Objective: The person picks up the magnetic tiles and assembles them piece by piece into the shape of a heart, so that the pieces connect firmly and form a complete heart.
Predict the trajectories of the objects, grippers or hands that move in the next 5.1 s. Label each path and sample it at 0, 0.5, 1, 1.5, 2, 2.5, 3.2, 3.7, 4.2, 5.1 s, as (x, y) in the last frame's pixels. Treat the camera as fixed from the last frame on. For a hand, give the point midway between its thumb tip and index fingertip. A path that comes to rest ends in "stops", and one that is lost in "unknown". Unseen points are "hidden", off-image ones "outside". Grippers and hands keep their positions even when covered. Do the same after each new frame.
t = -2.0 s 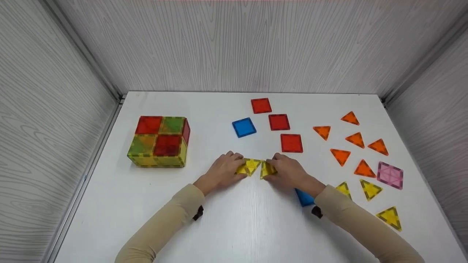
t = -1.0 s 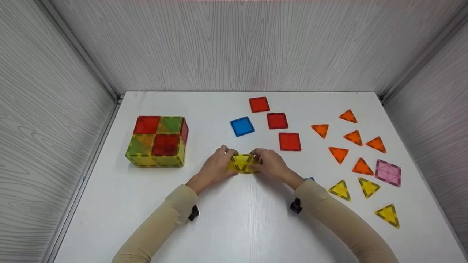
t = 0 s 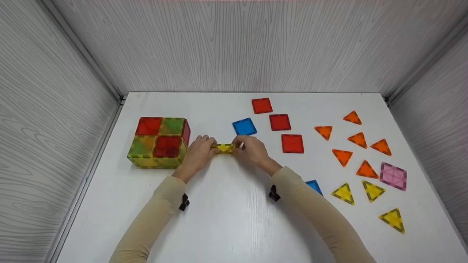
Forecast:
orange triangle tile: (324, 131) (324, 131) (324, 131) (324, 135) (293, 148) (247, 176) (234, 179) (234, 179) (235, 180) (231, 183)
yellow triangle tile: (344, 194) (344, 194) (344, 194) (344, 194) (344, 194) (344, 194) (344, 194) (344, 194) (344, 194) (277, 182)
left hand: (214, 144) (213, 142) (212, 142) (211, 143) (210, 143) (211, 143) (211, 142) (226, 168) (238, 175) (234, 177)
right hand: (230, 145) (267, 134) (317, 128) (320, 132) (288, 144) (243, 172) (243, 174) (313, 177) (338, 189) (271, 177)

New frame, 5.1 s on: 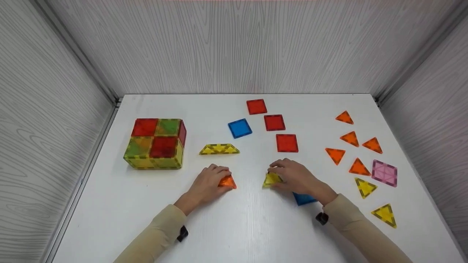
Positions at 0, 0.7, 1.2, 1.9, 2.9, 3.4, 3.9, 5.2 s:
yellow triangle tile: (272, 179) (247, 176) (246, 176) (246, 176) (245, 176) (242, 175) (241, 176) (231, 172)
yellow triangle tile: (365, 188) (365, 188) (365, 188) (365, 186) (337, 177) (280, 174) (259, 177) (241, 173)
left hand: (230, 177) (237, 176) (238, 176) (238, 176) (236, 176) (233, 177) (234, 175) (222, 167)
right hand: (267, 175) (243, 173) (266, 170) (352, 179) (332, 176) (277, 172) (254, 176) (237, 167)

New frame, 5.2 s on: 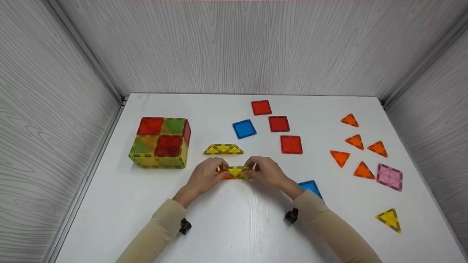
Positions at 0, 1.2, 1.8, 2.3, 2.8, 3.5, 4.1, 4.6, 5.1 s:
orange triangle tile: (226, 175) (212, 164) stops
yellow triangle tile: (235, 172) (224, 163) stops
yellow triangle tile: (246, 174) (235, 164) stops
orange triangle tile: (340, 157) (340, 157) (340, 157) (339, 157) (338, 158) (277, 172) (236, 194) stops
left hand: (226, 168) (212, 160) (207, 162) (207, 163) (206, 163) (206, 163) (207, 162) (205, 165) (221, 185)
right hand: (241, 168) (234, 160) (299, 152) (333, 155) (333, 156) (275, 171) (234, 194) (252, 184) (327, 165)

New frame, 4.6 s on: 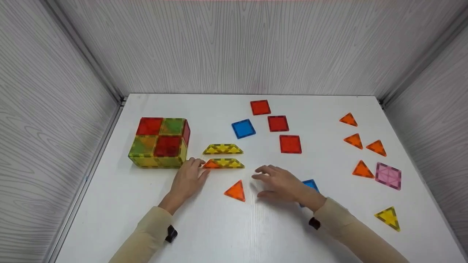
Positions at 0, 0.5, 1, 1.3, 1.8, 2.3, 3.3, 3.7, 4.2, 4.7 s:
orange triangle tile: (236, 191) (236, 191) (237, 191) (236, 191) (237, 191) (237, 191) (243, 189) stops
orange triangle tile: (362, 170) (362, 171) (362, 171) (361, 170) (341, 167) (291, 175) (254, 186) stops
left hand: (205, 165) (220, 184) (233, 187) (234, 187) (235, 187) (236, 187) (242, 185) (248, 184) stops
right hand: (252, 183) (326, 164) (353, 167) (353, 166) (333, 165) (283, 173) (250, 184) (296, 155) (344, 140) (347, 139)

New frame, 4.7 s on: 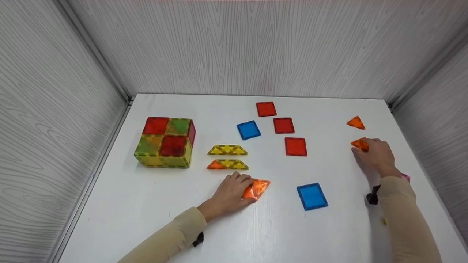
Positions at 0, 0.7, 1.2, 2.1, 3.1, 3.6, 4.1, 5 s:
orange triangle tile: (250, 193) (250, 192) (249, 192) (249, 192) (251, 192) (239, 194) (217, 182) (214, 179)
orange triangle tile: (260, 187) (260, 187) (260, 187) (260, 187) (261, 188) (250, 191) (230, 182) (226, 179)
orange triangle tile: (361, 144) (344, 141) (333, 148) (278, 189) (272, 192) (261, 195) (241, 184) (238, 182)
left hand: (253, 186) (253, 186) (253, 186) (253, 187) (253, 187) (241, 187) (219, 179) (211, 177)
right hand: (354, 142) (335, 139) (323, 146) (270, 188) (265, 187) (254, 184) (236, 180) (258, 176)

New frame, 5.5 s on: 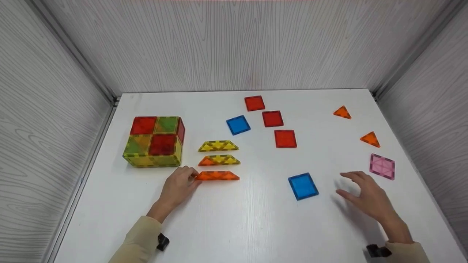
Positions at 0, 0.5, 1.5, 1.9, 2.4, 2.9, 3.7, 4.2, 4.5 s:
yellow triangle tile: (383, 207) (383, 206) (333, 186) (283, 187) (238, 201) (228, 208) stops
left hand: (198, 176) (196, 176) (197, 176) (196, 176) (196, 176) (196, 176) (221, 199) (229, 201) (228, 202)
right hand: (335, 179) (375, 198) (327, 182) (275, 184) (230, 199) (220, 207) (303, 159) (352, 142) (361, 139)

